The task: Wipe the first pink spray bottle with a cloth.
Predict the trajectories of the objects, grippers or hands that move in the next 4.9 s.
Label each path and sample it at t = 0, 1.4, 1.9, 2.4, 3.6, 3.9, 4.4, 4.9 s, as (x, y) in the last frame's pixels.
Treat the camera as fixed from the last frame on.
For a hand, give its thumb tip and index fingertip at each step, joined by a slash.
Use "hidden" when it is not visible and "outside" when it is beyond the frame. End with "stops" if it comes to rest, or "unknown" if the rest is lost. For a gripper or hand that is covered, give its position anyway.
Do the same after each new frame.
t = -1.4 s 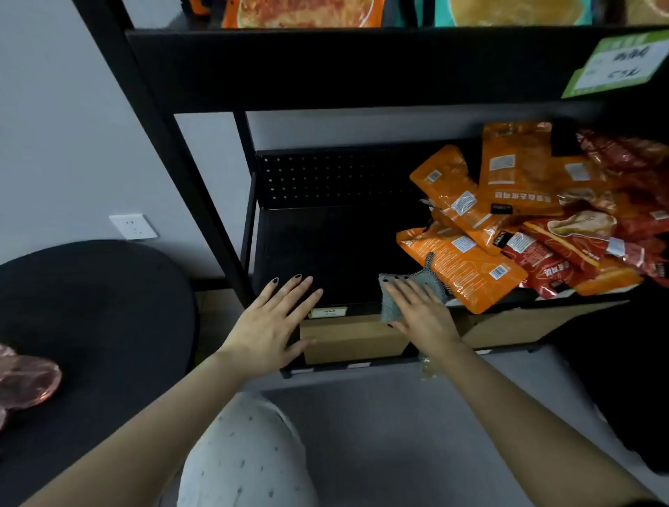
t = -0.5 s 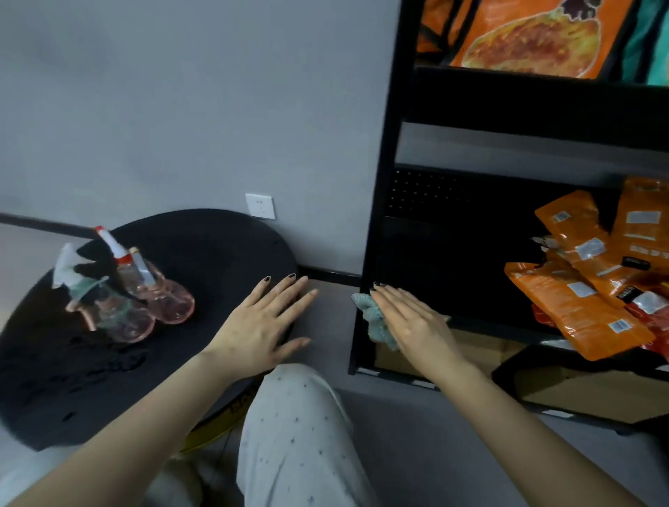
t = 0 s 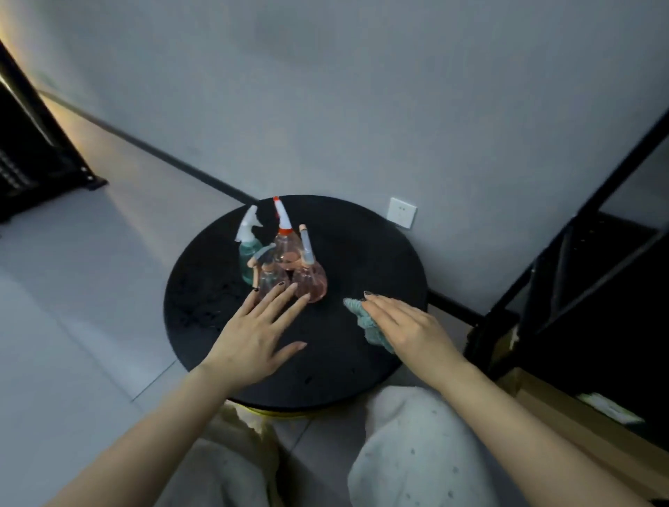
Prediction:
green knitted cloth: (368, 323) (305, 285) (292, 263) (268, 306) (279, 316) (291, 297) (276, 315) (290, 292)
pink spray bottle with grey and peach trigger: (270, 275) (272, 287) (282, 310) (275, 294) (287, 304) (293, 317) (284, 307) (292, 318)
left hand: (305, 340)/(300, 299) (262, 242)/(261, 251) (258, 255)/(261, 264) (256, 248)/(259, 258) (281, 252)/(280, 268) (290, 254)/(289, 267) (276, 249)/(276, 263) (289, 256)/(289, 266)
right hand: (389, 325)/(369, 302) (315, 279)/(305, 262) (301, 252)/(290, 244) (277, 335)/(258, 317) (287, 339)/(270, 327) (293, 298)/(282, 278) (283, 339)/(265, 326) (292, 295)/(281, 277)

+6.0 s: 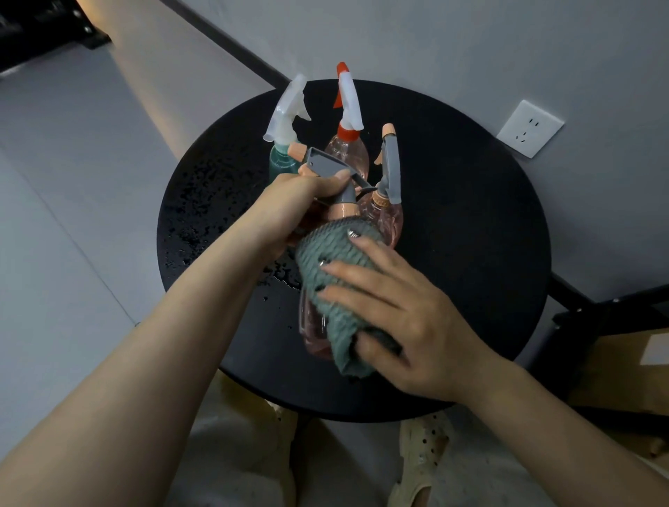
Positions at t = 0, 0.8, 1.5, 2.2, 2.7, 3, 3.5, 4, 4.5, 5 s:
green knitted cloth: (340, 287) (353, 279) (360, 272) (333, 299) (345, 289) (336, 310) (371, 267) (333, 300) (360, 273) (365, 278)
pink spray bottle with grey and peach trigger: (337, 272) (338, 284) (341, 285) (335, 271) (338, 276) (337, 269) (344, 280) (333, 262) stops
left hand: (359, 177)/(350, 199) (360, 183)/(353, 204) (358, 183)/(355, 204) (347, 176)/(342, 202) (362, 179)/(351, 200) (349, 173)/(343, 200) (357, 175)/(355, 202) (340, 163)/(337, 193) (344, 162)/(341, 189) (341, 158)/(344, 187)
right hand: (346, 320)/(320, 278) (356, 292)/(338, 248) (364, 278)/(344, 232) (342, 336)/(314, 301) (350, 316)/(325, 275) (337, 361)/(307, 333) (375, 271)/(358, 222) (339, 343)/(310, 310) (365, 289)/(344, 235) (361, 294)/(345, 237)

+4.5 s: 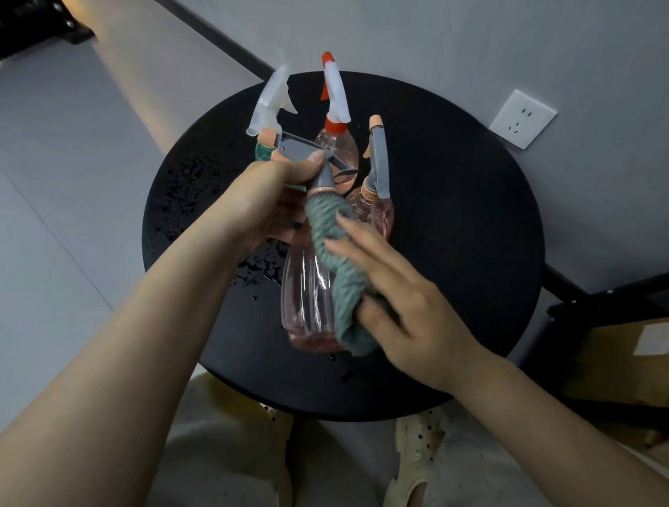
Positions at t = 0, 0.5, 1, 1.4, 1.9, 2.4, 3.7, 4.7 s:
green knitted cloth: (345, 272) (350, 277) (384, 307) (366, 289) (360, 291) (329, 320) (348, 284) (385, 273)
pink spray bottle with grey and peach trigger: (319, 266) (320, 265) (334, 276) (329, 264) (329, 268) (324, 266) (326, 269) (355, 241)
left hand: (328, 156)/(326, 185) (325, 152)/(329, 182) (345, 158)/(351, 184) (330, 149)/(340, 177) (336, 153)/(342, 182) (333, 158)/(334, 190) (332, 161)/(333, 184) (379, 168)/(355, 176)
right hand: (350, 289)/(328, 232) (346, 294)/(329, 235) (369, 296)/(332, 263) (334, 321)/(344, 219) (344, 317)/(340, 229) (317, 386)/(287, 317) (332, 311)/(331, 221) (356, 284)/(373, 208)

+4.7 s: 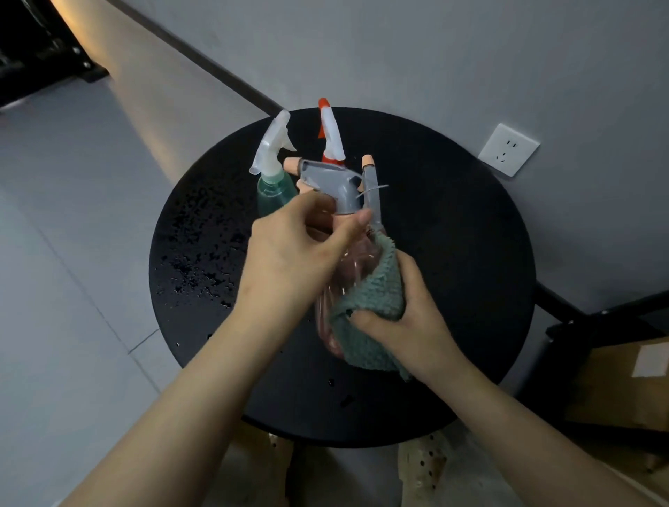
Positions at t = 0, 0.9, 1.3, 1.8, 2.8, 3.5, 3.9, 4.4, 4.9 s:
green knitted cloth: (376, 303) (354, 325) (333, 322) (353, 309) (350, 303) (341, 305) (328, 309) (341, 309) (323, 315)
pink spray bottle with grey and peach trigger: (348, 274) (333, 302) (322, 290) (334, 305) (331, 295) (327, 292) (321, 288) (325, 294) (318, 282)
left hand: (368, 210)/(347, 215) (361, 221)/(344, 234) (344, 207)/(324, 221) (365, 218)/(350, 235) (357, 207)/(347, 227) (359, 213)/(343, 229) (345, 207)/(332, 224) (358, 214)/(340, 228) (344, 202)/(327, 221)
right hand: (349, 315)/(365, 242) (344, 342)/(330, 268) (340, 403)/(306, 341) (346, 320)/(335, 255) (349, 308)/(334, 253) (343, 314)/(323, 267) (328, 351)/(304, 314) (342, 316)/(323, 274) (322, 370)/(301, 350)

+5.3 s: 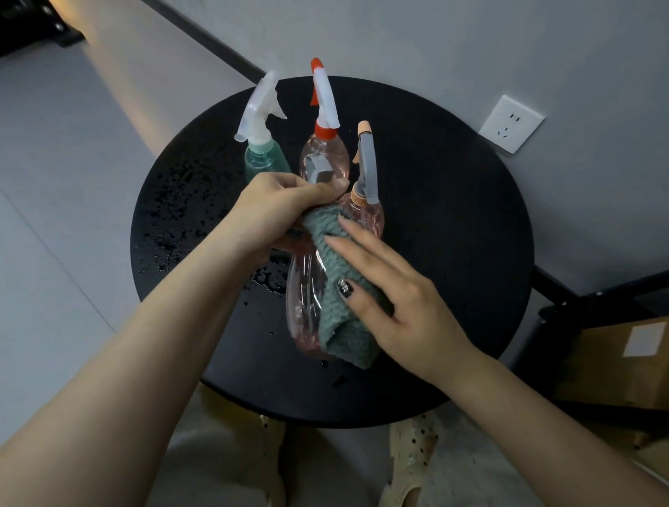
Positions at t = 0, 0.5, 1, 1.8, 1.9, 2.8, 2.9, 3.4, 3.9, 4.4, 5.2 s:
green knitted cloth: (343, 282) (315, 292) (340, 283) (341, 277) (330, 281) (337, 281) (322, 281) (326, 284) (319, 285) (339, 286) (342, 282)
pink spray bottle with grey and peach trigger: (317, 273) (304, 261) (311, 271) (309, 269) (305, 262) (307, 264) (299, 255) (308, 260) (304, 257) (317, 273) (319, 273)
left hand: (351, 183)/(330, 201) (332, 168)/(319, 188) (343, 174)/(328, 197) (344, 169)/(332, 197) (336, 157)/(329, 190) (329, 148)/(332, 189) (320, 143)/(327, 183) (317, 147)/(320, 188) (310, 148)/(315, 184) (335, 166)/(335, 205) (333, 164)/(338, 200)
right hand: (341, 283)/(325, 227) (322, 344)/(295, 317) (342, 288)/(330, 231) (348, 279)/(333, 226) (337, 302)/(319, 256) (341, 292)/(329, 238) (328, 313)/(311, 273) (332, 299)/(313, 255) (318, 337)/(295, 299) (341, 281)/(324, 234) (343, 276)/(330, 225)

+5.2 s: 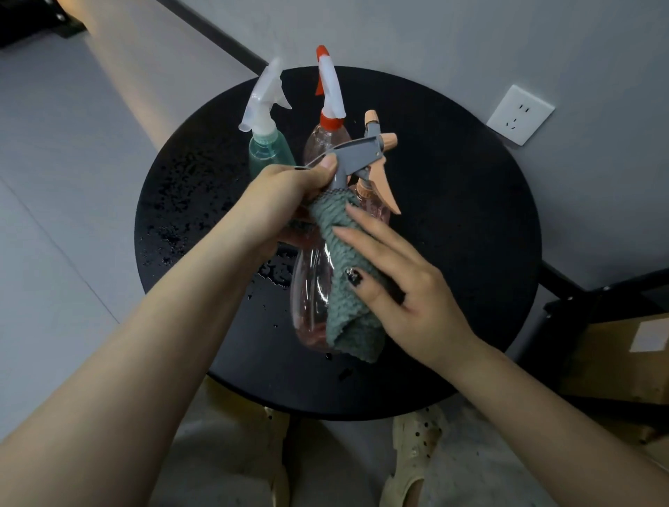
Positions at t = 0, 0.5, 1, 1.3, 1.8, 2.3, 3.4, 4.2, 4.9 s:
green knitted cloth: (349, 274) (319, 285) (344, 274) (316, 283) (346, 274) (314, 286) (337, 276) (341, 274) (325, 273)
pink spray bottle with grey and peach trigger: (325, 264) (311, 251) (319, 262) (305, 250) (319, 263) (310, 254) (320, 261) (323, 264) (319, 259)
left hand: (340, 154)/(345, 190) (318, 142)/(323, 169) (334, 152)/(337, 187) (312, 140)/(313, 172) (333, 151)/(336, 188) (320, 146)/(325, 178) (331, 153)/(334, 186) (337, 157)/(343, 192) (329, 152)/(332, 190)
right hand: (350, 267)/(337, 216) (324, 334)/(298, 311) (347, 275)/(336, 221) (320, 339)/(295, 316) (353, 263)/(339, 214) (318, 334)/(293, 313) (342, 281)/(327, 233) (339, 283)/(321, 235) (329, 305)/(306, 276)

